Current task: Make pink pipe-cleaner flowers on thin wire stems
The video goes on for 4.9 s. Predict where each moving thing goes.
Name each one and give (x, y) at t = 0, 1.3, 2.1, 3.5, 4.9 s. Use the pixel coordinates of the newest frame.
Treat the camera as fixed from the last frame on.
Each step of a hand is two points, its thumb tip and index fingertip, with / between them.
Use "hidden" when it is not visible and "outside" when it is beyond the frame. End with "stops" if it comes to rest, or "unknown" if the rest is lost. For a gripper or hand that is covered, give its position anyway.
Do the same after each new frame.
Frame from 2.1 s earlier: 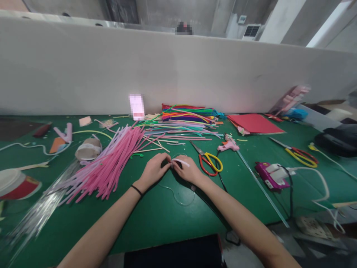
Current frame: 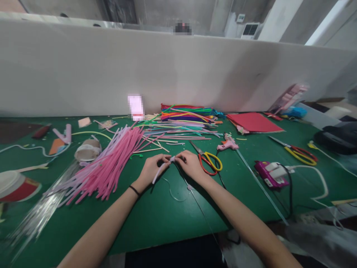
pale pink pipe-cleaner flower with thin wires: (171, 162) (170, 154) (172, 164) (173, 164) (170, 167)
left hand: (170, 163)/(168, 165) (163, 154)/(161, 152) (174, 163)/(172, 159) (174, 164)/(176, 161) (174, 162)/(168, 163)

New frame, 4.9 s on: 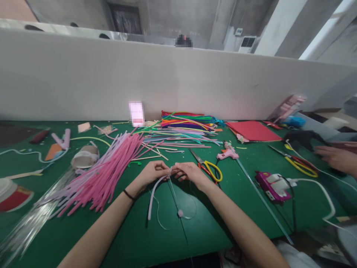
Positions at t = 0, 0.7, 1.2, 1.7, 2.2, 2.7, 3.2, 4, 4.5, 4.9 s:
left hand: (173, 172)/(168, 172) (174, 171)/(169, 171) (176, 175)/(171, 172) (174, 173)/(169, 172) (178, 177)/(171, 175) (177, 181)/(170, 180) (175, 177)/(168, 176) (171, 175)/(169, 172) (171, 174)/(169, 173) (172, 181)/(169, 178)
right hand: (175, 164)/(171, 170) (175, 167)/(173, 169) (174, 167)/(175, 171) (176, 174)/(175, 172) (176, 171)/(175, 173) (174, 175)/(176, 176) (170, 172)/(172, 173) (170, 183)/(173, 184) (171, 178)/(173, 181) (172, 184)/(172, 184)

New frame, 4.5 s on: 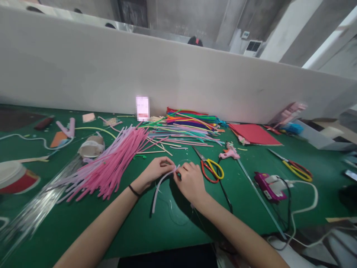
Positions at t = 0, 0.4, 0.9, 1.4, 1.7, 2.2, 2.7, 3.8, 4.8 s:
right hand: (176, 172)/(178, 175) (177, 177)/(176, 177) (179, 169)/(181, 166) (179, 168)/(179, 167) (176, 168)/(176, 166) (176, 166)/(176, 169) (174, 168)/(174, 167) (176, 169)/(174, 167) (175, 163)/(175, 166)

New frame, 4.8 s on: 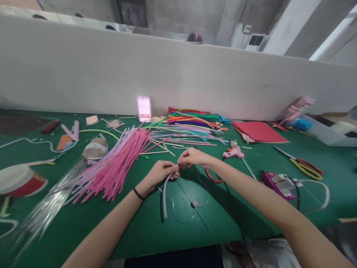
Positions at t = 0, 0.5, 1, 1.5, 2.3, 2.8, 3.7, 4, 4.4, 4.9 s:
pale pink pipe-cleaner flower with thin wires: (175, 173) (174, 173) (175, 173) (176, 172) (176, 173) (176, 173) (176, 163) (179, 161) (180, 163) (179, 166)
left hand: (181, 168)/(179, 172) (180, 169)/(179, 172) (180, 167)/(179, 172) (181, 167)/(179, 172) (182, 168)/(179, 172) (181, 170)/(180, 174) (178, 168)/(173, 171) (172, 157)/(174, 164) (177, 171)/(180, 163) (183, 178)/(181, 177)
right hand: (178, 163)/(178, 166) (177, 165)/(177, 167) (179, 163)/(177, 165) (176, 160)/(178, 165) (177, 165)/(177, 167) (177, 167)/(178, 169) (178, 156)/(180, 160) (183, 156)/(181, 158) (183, 157)/(181, 160) (182, 163)/(180, 163)

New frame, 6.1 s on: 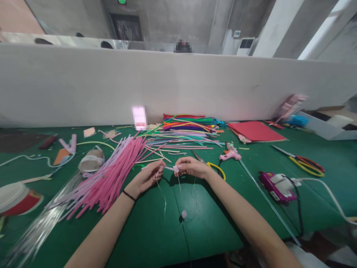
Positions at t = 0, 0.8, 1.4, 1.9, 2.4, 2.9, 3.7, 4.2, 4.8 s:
pale pink pipe-cleaner flower with thin wires: (175, 170) (172, 171) (167, 168) (164, 166) (172, 156) (167, 152) (169, 156) (172, 161) (175, 165)
left hand: (164, 162)/(165, 166) (170, 167)/(170, 170) (165, 166)/(164, 170) (165, 162)/(161, 169) (170, 157)/(172, 147) (167, 149)/(164, 156) (166, 147)/(166, 159) (176, 160)/(173, 165) (178, 164)/(177, 168)
right hand: (178, 168)/(177, 169) (175, 169)/(172, 169) (170, 168)/(168, 169) (165, 167)/(164, 168) (170, 155)/(169, 155) (194, 129)/(184, 136) (175, 156)/(177, 160) (177, 158)/(178, 159) (183, 159)/(183, 161)

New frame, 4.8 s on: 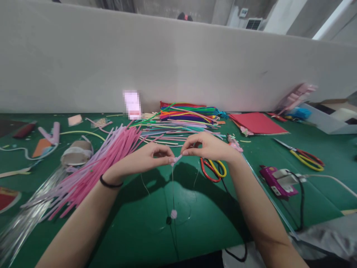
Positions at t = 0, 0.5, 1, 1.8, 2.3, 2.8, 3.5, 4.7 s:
pale pink pipe-cleaner flower with thin wires: (174, 162) (183, 158) (183, 156) (173, 146) (172, 143) (171, 143) (169, 149) (184, 128)
left hand: (178, 161)/(176, 165) (188, 160)/(184, 161) (186, 159)/(183, 162) (176, 148)/(175, 149) (176, 146)/(169, 142) (173, 141)/(171, 140) (171, 145)/(169, 145) (176, 151)/(174, 132)
right hand: (183, 154)/(183, 156) (187, 152)/(185, 155) (186, 150)/(184, 151) (176, 145)/(175, 146) (176, 144)/(173, 141) (174, 146)/(173, 144) (173, 149)/(170, 147) (186, 129)/(184, 131)

